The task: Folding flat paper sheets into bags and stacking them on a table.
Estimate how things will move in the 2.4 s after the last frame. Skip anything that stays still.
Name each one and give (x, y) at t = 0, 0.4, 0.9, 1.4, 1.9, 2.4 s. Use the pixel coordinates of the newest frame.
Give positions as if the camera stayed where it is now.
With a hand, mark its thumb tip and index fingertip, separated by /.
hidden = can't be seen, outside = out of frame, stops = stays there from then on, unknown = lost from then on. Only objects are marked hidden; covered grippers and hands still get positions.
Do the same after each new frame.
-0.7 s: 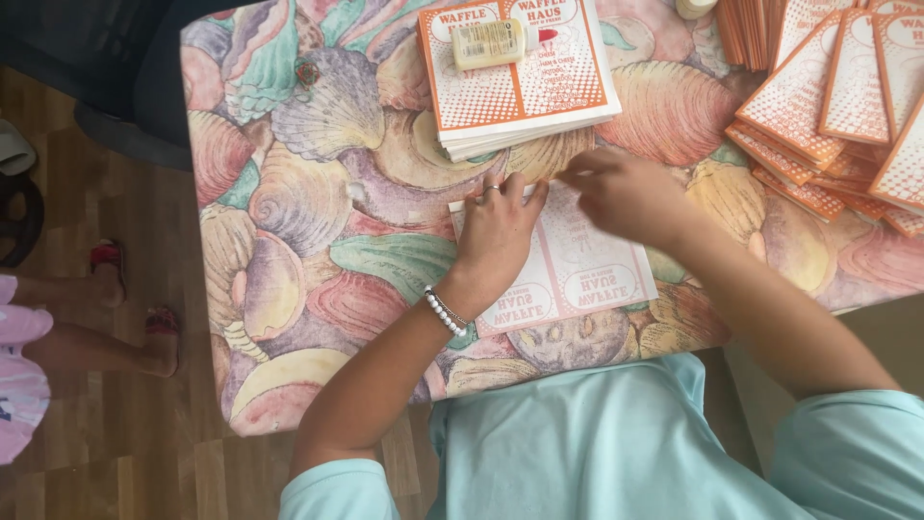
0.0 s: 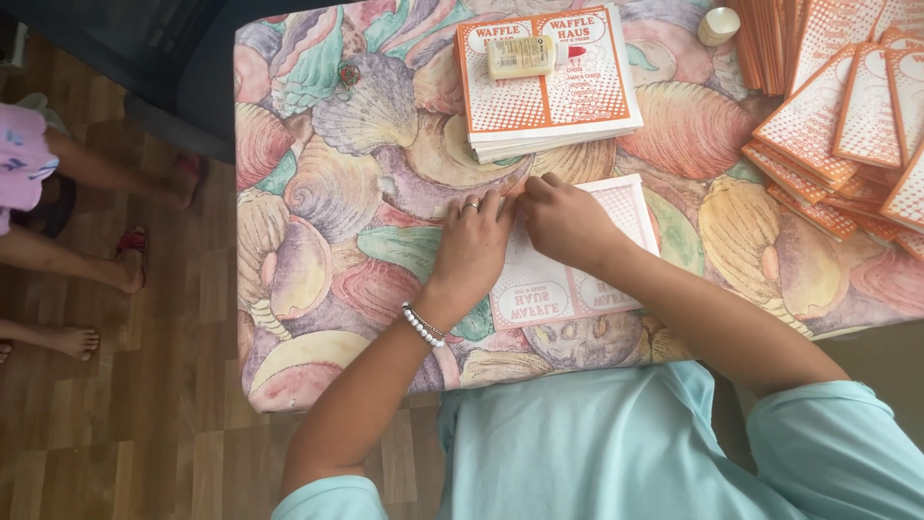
white and orange printed paper sheet: (566, 256) (572, 257) (561, 254) (573, 253) (636, 190) (614, 147)
left hand: (494, 221)/(514, 196) (490, 221)/(508, 199) (486, 222)/(506, 198) (566, 215)/(561, 180) (589, 169)/(579, 160) (550, 161)/(549, 156)
right hand: (534, 217)/(539, 221) (636, 193)/(632, 196) (554, 212)/(558, 216) (609, 193)/(602, 190) (824, 120)/(720, 77) (654, 178)/(662, 145)

